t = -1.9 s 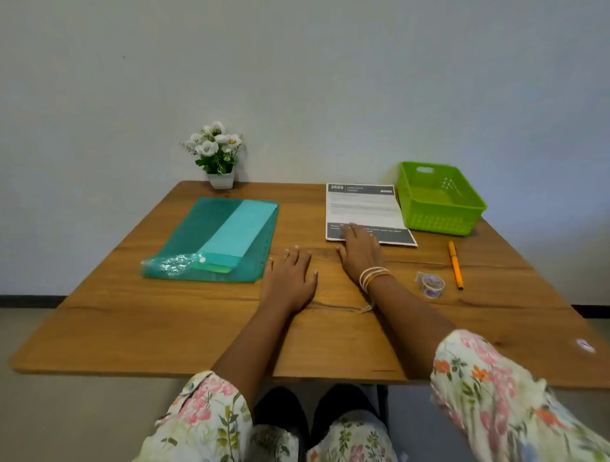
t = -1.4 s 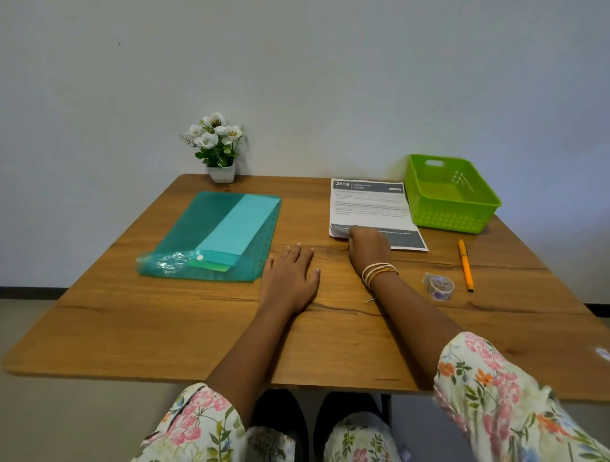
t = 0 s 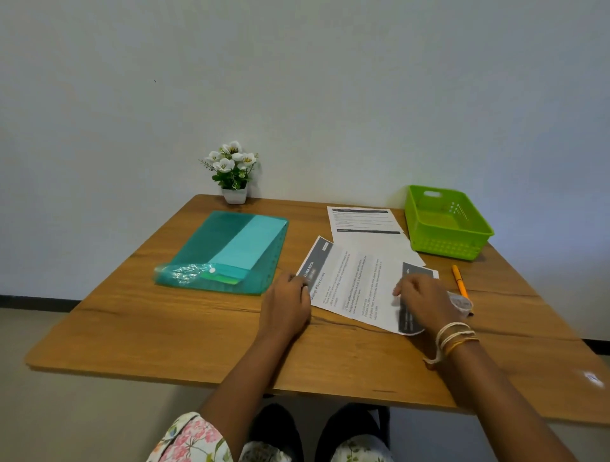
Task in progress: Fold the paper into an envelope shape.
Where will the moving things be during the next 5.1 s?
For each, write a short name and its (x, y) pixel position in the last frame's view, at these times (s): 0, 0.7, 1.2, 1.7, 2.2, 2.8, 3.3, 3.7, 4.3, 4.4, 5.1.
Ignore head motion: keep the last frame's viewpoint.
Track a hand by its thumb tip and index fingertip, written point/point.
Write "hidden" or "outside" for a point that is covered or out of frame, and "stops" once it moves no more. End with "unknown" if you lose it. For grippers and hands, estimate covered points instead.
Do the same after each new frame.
printed paper sheet with dark bands: (364, 286) (364, 286) (363, 290) (373, 291) (374, 292) (371, 293) (376, 294) (370, 297) (366, 296) (361, 293) (348, 290)
left hand: (303, 283)/(304, 280) (283, 273)/(284, 261) (287, 269)/(284, 250) (327, 300)/(323, 280) (337, 292)/(328, 280) (303, 283)/(304, 282) (323, 283)/(328, 274) (339, 298)/(339, 283) (333, 293)/(332, 280) (325, 290)/(326, 280) (313, 284)/(315, 269)
right hand: (404, 280)/(394, 295) (353, 306)/(356, 286) (347, 312)/(350, 292) (351, 306)/(351, 291) (346, 310)/(346, 297) (347, 313)/(345, 297) (319, 315)/(336, 283) (353, 311)/(368, 283) (370, 308)/(368, 290) (366, 308)/(362, 294) (348, 299)/(337, 294)

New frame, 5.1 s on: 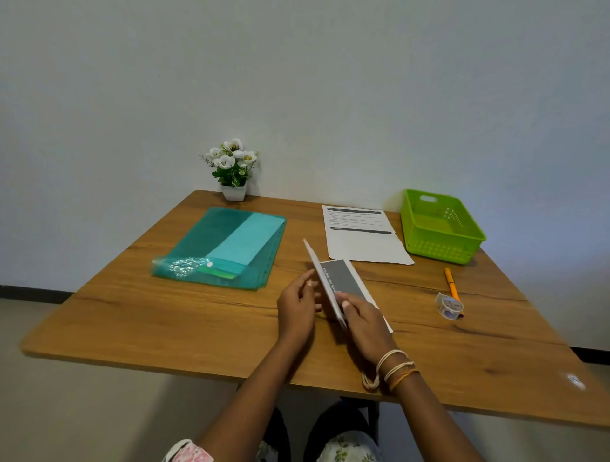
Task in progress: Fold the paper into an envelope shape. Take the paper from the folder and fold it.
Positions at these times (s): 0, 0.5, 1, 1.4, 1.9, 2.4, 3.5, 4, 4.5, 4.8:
printed paper sheet with dark bands: (343, 288) (344, 291) (345, 301) (347, 299) (342, 300) (337, 277) stops
teal plastic folder: (226, 249) (226, 249) (226, 249) (226, 249) (226, 249) (226, 249) (250, 255) (246, 260) (246, 264) (243, 267)
left hand: (309, 281)/(311, 266) (333, 292)/(335, 279) (337, 303)/(335, 284) (333, 301)/(328, 278) (317, 298)/(309, 274) (263, 287)/(246, 265) (227, 281)/(225, 275) (204, 268)/(221, 267) (226, 285)/(222, 272) (219, 274)/(220, 269)
right hand: (343, 296)/(332, 292) (351, 302)/(345, 283) (367, 299)/(351, 279) (344, 302)/(340, 282) (349, 301)/(354, 282) (322, 282)/(326, 265) (253, 282)/(254, 270) (269, 300)/(262, 296) (263, 308)/(266, 310) (260, 283)/(259, 276)

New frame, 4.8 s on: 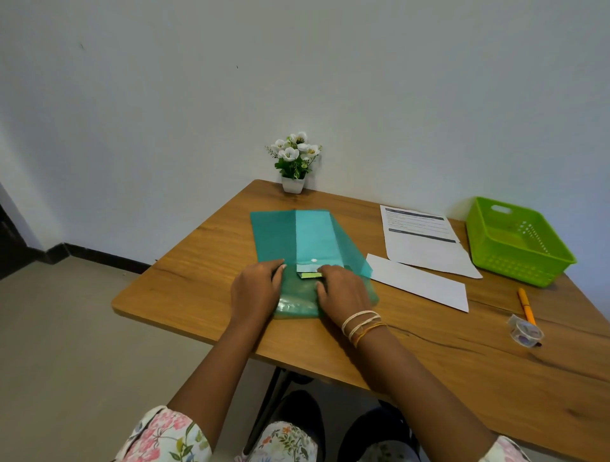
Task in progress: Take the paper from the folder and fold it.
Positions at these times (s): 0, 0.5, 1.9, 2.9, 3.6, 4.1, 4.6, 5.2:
printed paper sheet with dark bands: (418, 282) (418, 282) (418, 282) (418, 282) (418, 282) (415, 279) (427, 295) (415, 314)
teal plastic folder: (305, 259) (299, 257) (309, 247) (293, 246) (271, 235) stops
white envelope: (316, 241) (311, 240) (384, 233) (360, 252) (352, 241) (357, 245) stops
left hand: (281, 263)/(282, 258) (279, 263)/(279, 260) (287, 261)/(286, 266) (329, 281)/(323, 259) (342, 266)/(346, 248) (357, 278)/(354, 265) (355, 273)/(356, 268) (351, 270)/(349, 267)
right hand: (319, 278)/(318, 270) (304, 271)/(311, 273) (439, 198)/(440, 184) (358, 297)/(350, 287) (354, 274)/(351, 266) (391, 287)/(417, 275) (420, 279)/(426, 288) (397, 307)/(391, 301)

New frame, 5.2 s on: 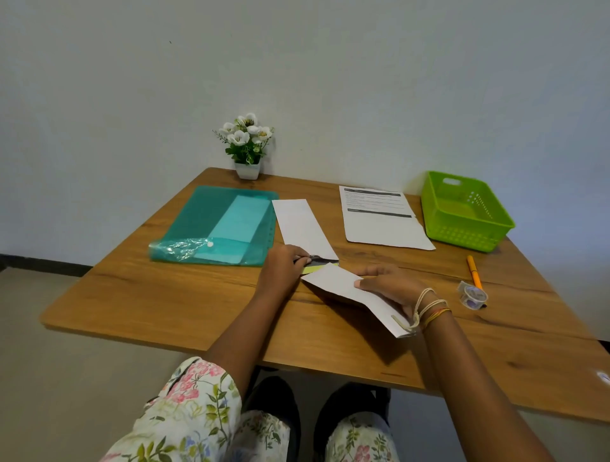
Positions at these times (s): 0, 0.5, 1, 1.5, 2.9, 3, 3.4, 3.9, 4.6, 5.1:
printed paper sheet with dark bands: (360, 294) (359, 278) (333, 280) (338, 280) (304, 264) (305, 265) hidden hidden hidden hidden
white envelope: (303, 231) (304, 230) (297, 229) (297, 229) (292, 239) (293, 239) (293, 240) (307, 240) (312, 245) (319, 242)
left hand: (308, 254)/(307, 252) (310, 252)/(310, 249) (309, 251)/(309, 248) (288, 221)/(312, 231) (287, 226)/(315, 235) (288, 227)/(312, 234) (288, 228)/(311, 238) (310, 231)/(331, 246) (305, 250)/(300, 239) (318, 274)/(322, 260)
right hand: (353, 286)/(348, 281) (358, 276)/(355, 275) (328, 261)/(332, 266) (326, 260)/(326, 263) (315, 264)/(319, 260) (313, 258)/(319, 255) (313, 267)/(316, 260) (332, 269)/(330, 263) (335, 285)/(332, 277) (335, 277)/(332, 269)

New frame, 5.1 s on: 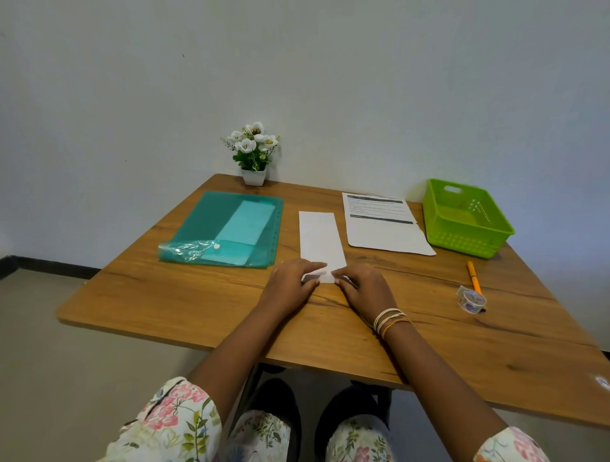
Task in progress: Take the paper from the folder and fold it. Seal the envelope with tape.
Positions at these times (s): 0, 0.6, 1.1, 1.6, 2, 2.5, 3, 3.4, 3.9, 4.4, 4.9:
white envelope: (321, 245) (323, 245) (322, 244) (320, 241) (340, 236) (349, 266) (360, 280) (346, 277) stops
patterned tape roll: (471, 300) (471, 300) (471, 300) (471, 300) (471, 300) (471, 300) (471, 300) (471, 300) (430, 291) (387, 281) (372, 281)
left hand: (320, 275)/(324, 262) (323, 288)/(325, 266) (326, 290)/(324, 266) (324, 280)/(322, 258) (303, 249)/(310, 248) (294, 252)/(298, 249) (323, 272)/(317, 267) (387, 296)/(381, 274) (386, 297)/(382, 275) (378, 281)/(380, 267) (364, 275)/(368, 269)
right hand: (337, 279)/(334, 271) (327, 291)/(327, 269) (346, 280)/(345, 269) (334, 268)/(339, 264) (350, 263)/(343, 263) (406, 273)/(411, 261) (411, 288)/(415, 283) (417, 292)/(418, 287) (456, 304)/(461, 299) (383, 262)/(385, 271) (388, 261)/(372, 270)

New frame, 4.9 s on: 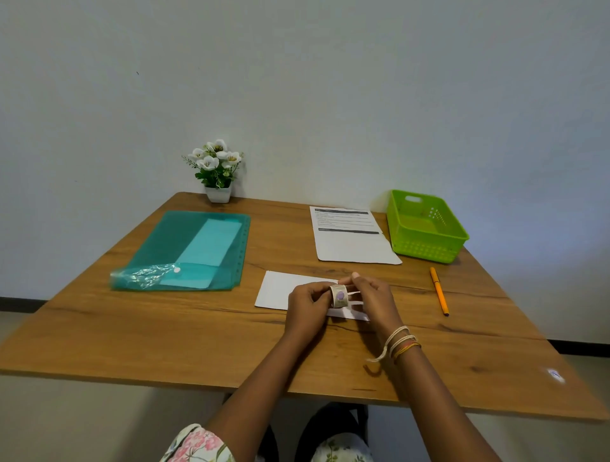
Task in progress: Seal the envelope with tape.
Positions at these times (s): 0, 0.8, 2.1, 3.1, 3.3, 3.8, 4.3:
patterned tape roll: (339, 295) (332, 288) (329, 293) (314, 263) stops
left hand: (332, 289)/(336, 283) (330, 284)/(336, 286) (332, 296)/(333, 290) (305, 256)/(305, 252) (308, 253)/(307, 250) (351, 277)/(349, 273) (349, 282)/(351, 280)
right hand: (355, 274)/(339, 284) (337, 292)/(336, 280) (342, 287)/(336, 290) (353, 285)/(353, 284) (349, 285)/(353, 283) (361, 284)/(367, 271) (370, 291)/(373, 277)

